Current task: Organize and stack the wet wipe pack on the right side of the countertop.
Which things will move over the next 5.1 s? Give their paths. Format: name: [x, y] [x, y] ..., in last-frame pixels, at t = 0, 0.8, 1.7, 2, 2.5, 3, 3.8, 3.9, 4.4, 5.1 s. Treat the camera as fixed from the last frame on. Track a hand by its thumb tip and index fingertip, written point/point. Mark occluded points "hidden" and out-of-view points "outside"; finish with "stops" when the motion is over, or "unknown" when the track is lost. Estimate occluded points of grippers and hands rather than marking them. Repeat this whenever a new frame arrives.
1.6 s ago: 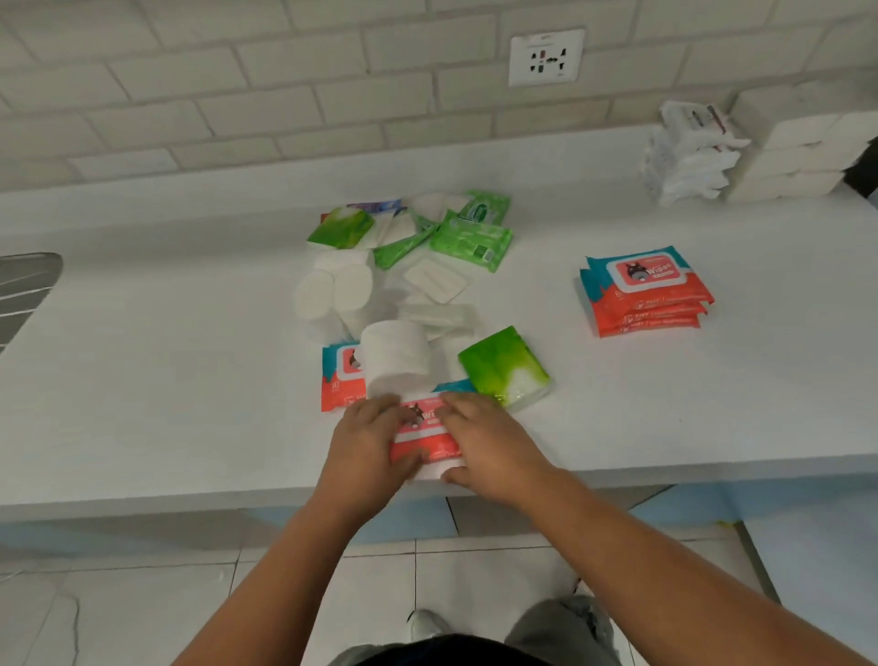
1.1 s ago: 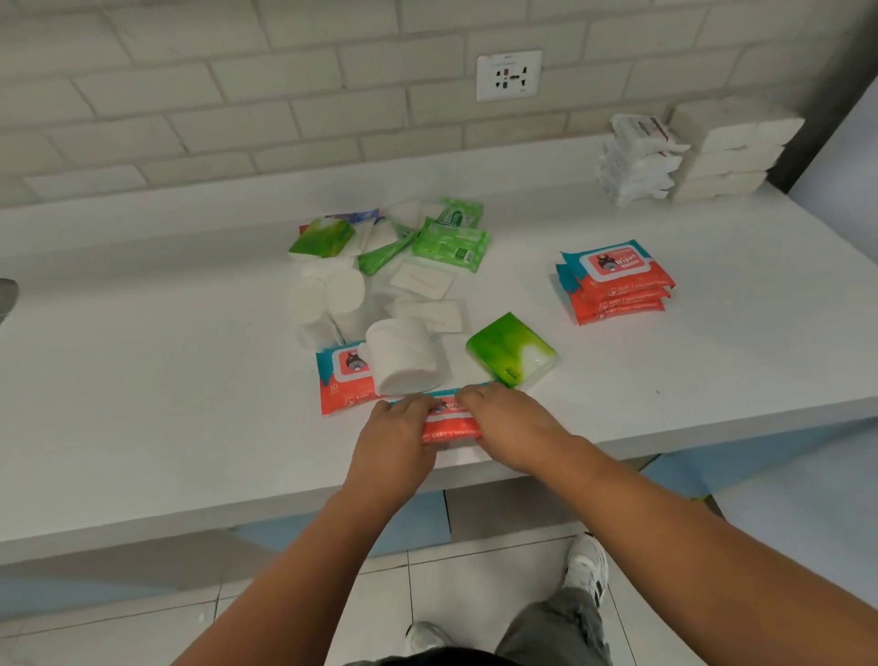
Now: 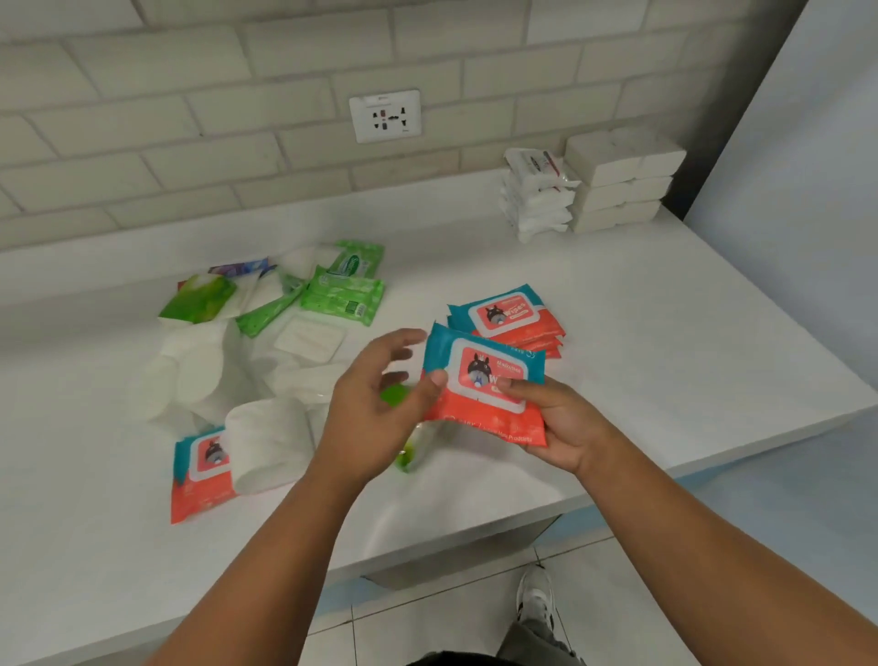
red and teal wet wipe pack: [484, 386] [532, 400] [515, 303] [505, 310] stops
red and teal wet wipe pack: [206, 470] [206, 470] [206, 470] [206, 470] [206, 470] [206, 470] [214, 466] [218, 464] [176, 445] [371, 344]
white toilet paper roll: [269, 444] [269, 444] [269, 444] [269, 444] [269, 444] [269, 444] [293, 415] [299, 414] [306, 415] [315, 416]
left hand: [444, 371]/[430, 339] [499, 393]/[491, 413] [474, 302]/[483, 323] [464, 311]/[471, 323] [474, 300]/[444, 310] [425, 299]/[408, 299] [196, 454]/[181, 464] [195, 446]/[196, 468] [142, 432]/[137, 440] [312, 306]/[319, 332]
right hand: [492, 382]/[480, 365] [543, 376]/[537, 371] [540, 279]/[543, 286] [535, 283]/[545, 293] [524, 291]/[520, 299] [505, 291]/[515, 258] [227, 473]/[227, 458] [235, 467]/[234, 458] [204, 422]/[232, 402] [379, 339]/[380, 330]

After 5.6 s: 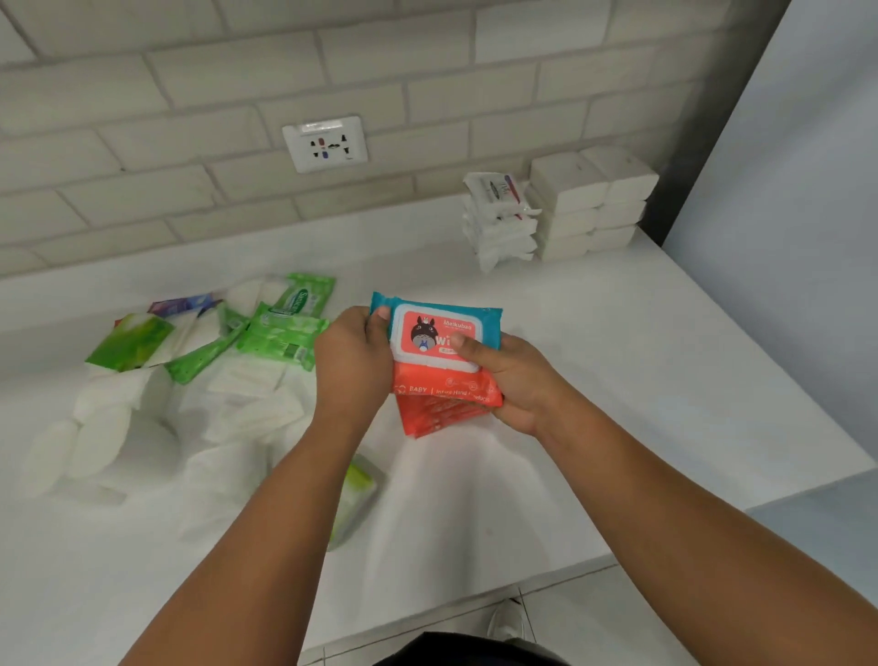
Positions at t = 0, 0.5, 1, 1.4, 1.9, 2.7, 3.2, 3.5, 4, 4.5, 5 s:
red and teal wet wipe pack: [442, 349] [456, 338] [449, 352] [446, 355] [435, 354] [443, 348] [434, 315] [429, 267] [430, 237] [430, 238] [429, 230]
stack of red and teal wet wipe packs: [444, 411] [444, 411] [444, 411] [461, 400] [444, 391] [455, 389] [443, 354] [437, 305] [437, 277] stops
left hand: [376, 306]/[377, 344] [396, 305]/[399, 336] [392, 331]/[395, 353] [415, 345]/[397, 376] [427, 315]/[383, 330] [427, 345]/[425, 343] [414, 301]/[417, 293] [410, 252]/[417, 253] [414, 221]/[419, 222] [410, 220]/[415, 230] [423, 226]/[419, 229]
right hand: [448, 338]/[447, 334] [466, 303]/[476, 311] [466, 319]/[484, 312] [464, 329]/[475, 342] [453, 356]/[476, 367] [454, 329]/[440, 331] [444, 294]/[433, 297] [438, 248]/[430, 251] [439, 220]/[437, 231] [442, 207]/[441, 219] [450, 231]/[462, 239]

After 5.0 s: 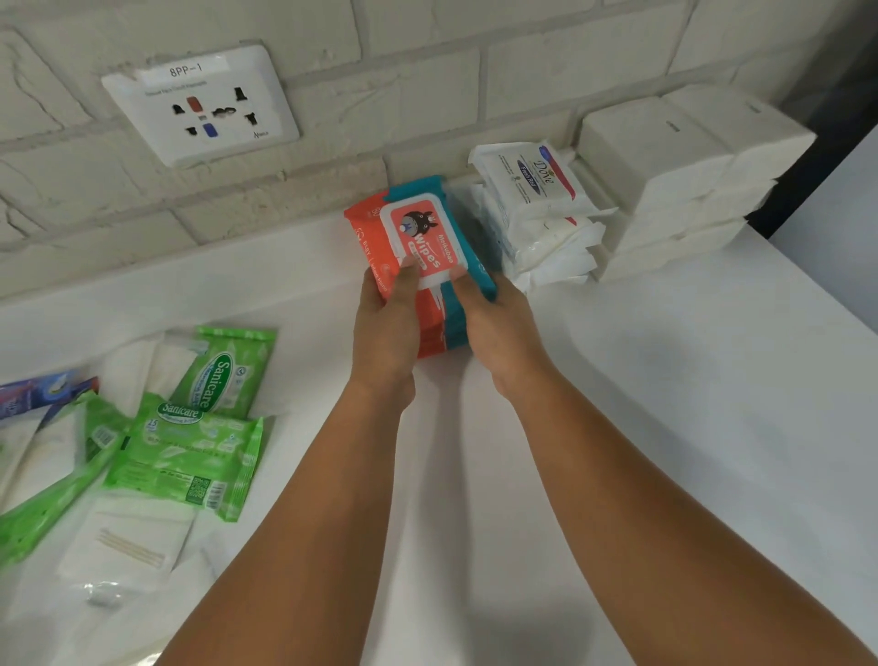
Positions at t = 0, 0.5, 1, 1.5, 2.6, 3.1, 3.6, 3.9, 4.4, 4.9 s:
green Sanicare wipe pack: [187, 457] [187, 457] [187, 457] [187, 457] [185, 465] [176, 529] [423, 607] [507, 641] [481, 623] [468, 536]
left hand: [409, 252]/[402, 251] [438, 250]/[389, 226] [422, 258]/[369, 242] [382, 420]/[353, 382] [180, 520]/[168, 445] [184, 540]/[176, 507] [417, 605]/[399, 608] [500, 633]/[464, 631] [460, 597]/[404, 548] [242, 472]/[229, 451]
right hand: [457, 259]/[475, 261] [469, 259]/[484, 258] [482, 292]/[493, 281] [439, 427]/[458, 366] [195, 528]/[205, 424] [136, 597]/[174, 511] [461, 510]/[444, 541] [490, 532]/[493, 559] [482, 562]/[455, 528] [327, 486]/[321, 453]

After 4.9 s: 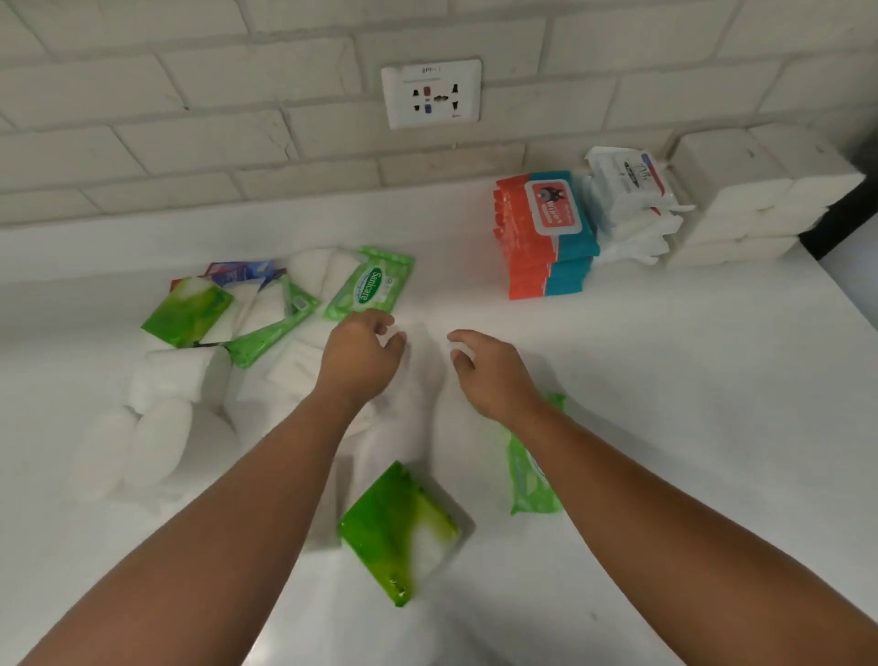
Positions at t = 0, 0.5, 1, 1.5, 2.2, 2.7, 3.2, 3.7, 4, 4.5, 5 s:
green Sanicare wipe pack: [369, 286] [372, 278] [389, 307] [423, 345] [542, 439] [540, 446] [533, 446] [530, 415] stops
green Sanicare wipe pack: [272, 331] [272, 331] [272, 331] [272, 331] [272, 331] [272, 331] [272, 331] [272, 331] [289, 308] [280, 307] [266, 308]
left hand: [403, 333]/[391, 323] [362, 312]/[347, 307] [389, 340]/[357, 326] [415, 339]/[421, 347] [518, 446]/[515, 450] [517, 458]/[524, 448] [507, 456]/[514, 450] [354, 354]/[350, 338] [274, 349]/[269, 344] [262, 343]/[257, 332] [263, 348]/[251, 326]
right hand: [456, 353]/[450, 336] [389, 314]/[386, 313] [395, 310]/[413, 284] [435, 304]/[420, 318] [568, 407]/[568, 398] [562, 444]/[563, 445] [555, 443]/[551, 431] [411, 380]/[413, 349] [314, 340]/[316, 319] [300, 297]/[305, 305] [291, 310]/[281, 311]

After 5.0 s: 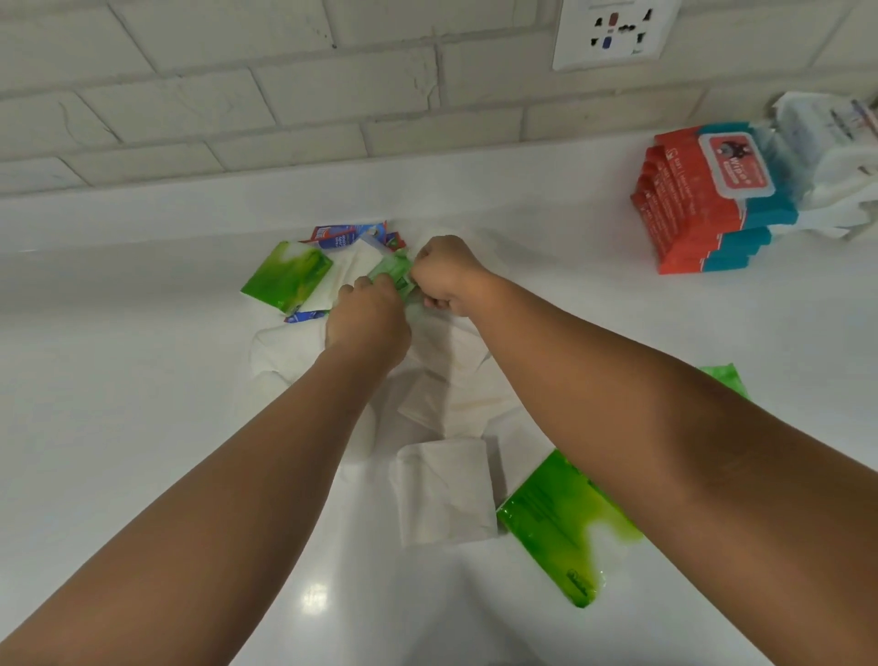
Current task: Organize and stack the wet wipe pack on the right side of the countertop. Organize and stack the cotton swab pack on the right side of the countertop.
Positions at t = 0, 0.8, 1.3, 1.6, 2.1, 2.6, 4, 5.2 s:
green Sanicare wipe pack: [392, 275] [635, 375] [734, 428] [718, 437] [735, 444] [662, 372] [591, 213] [594, 216]
clear cotton swab pack: [473, 261] [473, 261] [473, 261] [473, 261] [473, 261] [473, 261] [473, 261] [462, 296]
left hand: [394, 318]/[381, 294] [626, 345]/[637, 366] [765, 435]/[715, 435] [740, 440]/[679, 446] [745, 481]/[736, 454] [671, 405]/[662, 379] [574, 234]/[592, 221] [461, 306]/[453, 266]
right hand: [426, 278]/[417, 278] [678, 310]/[687, 330] [779, 365]/[776, 360] [774, 419]/[767, 395] [787, 467]/[742, 434] [701, 388]/[673, 355] [624, 229]/[612, 201] [471, 310]/[467, 283]

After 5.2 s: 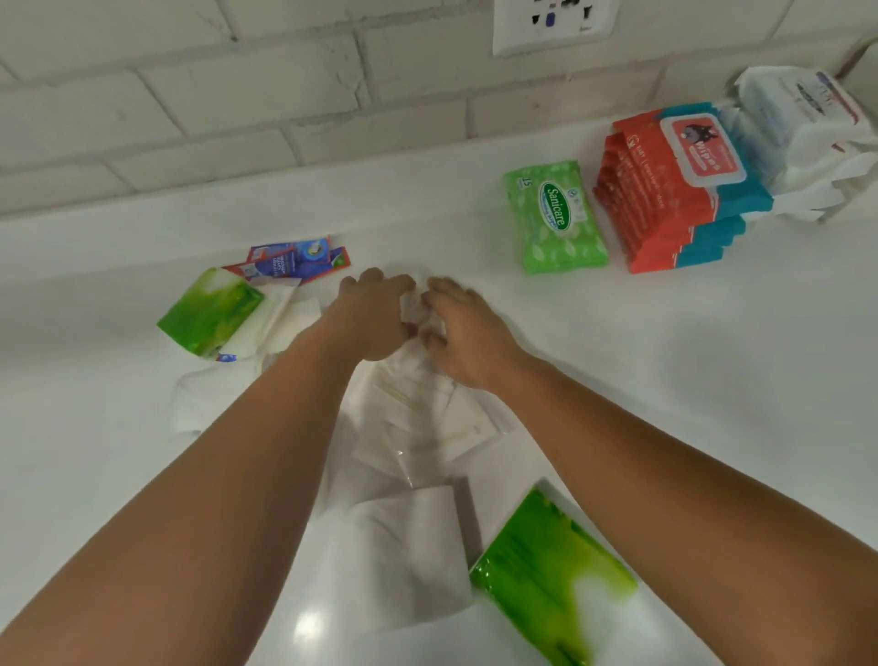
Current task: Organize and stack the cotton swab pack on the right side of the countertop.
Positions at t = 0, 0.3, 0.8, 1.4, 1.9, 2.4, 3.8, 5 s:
clear cotton swab pack: [417, 316] [430, 374] [440, 430] [475, 453] [701, 522] [716, 549] [670, 505] hidden
clear cotton swab pack: hidden hidden hidden [438, 412] [446, 464] [446, 464] [471, 446] [673, 497]
clear cotton swab pack: [409, 389] [424, 453] [454, 527] [499, 604] stops
blue and red toothpaste sachet: hidden [308, 370] [315, 413] [324, 427] stops
left hand: [418, 326]/[407, 281] [431, 390]/[419, 343] [441, 446]/[421, 394] [427, 431]/[428, 428] [649, 478]/[625, 509] [660, 491]/[628, 469] [461, 430]/[423, 405] [611, 452]/[575, 450]
right hand: [428, 331]/[423, 300] [441, 389]/[433, 336] [449, 445]/[440, 390] [506, 465]/[496, 418] [682, 493]/[734, 517] [718, 530]/[712, 475] [673, 468]/[665, 423] [679, 470]/[684, 435]

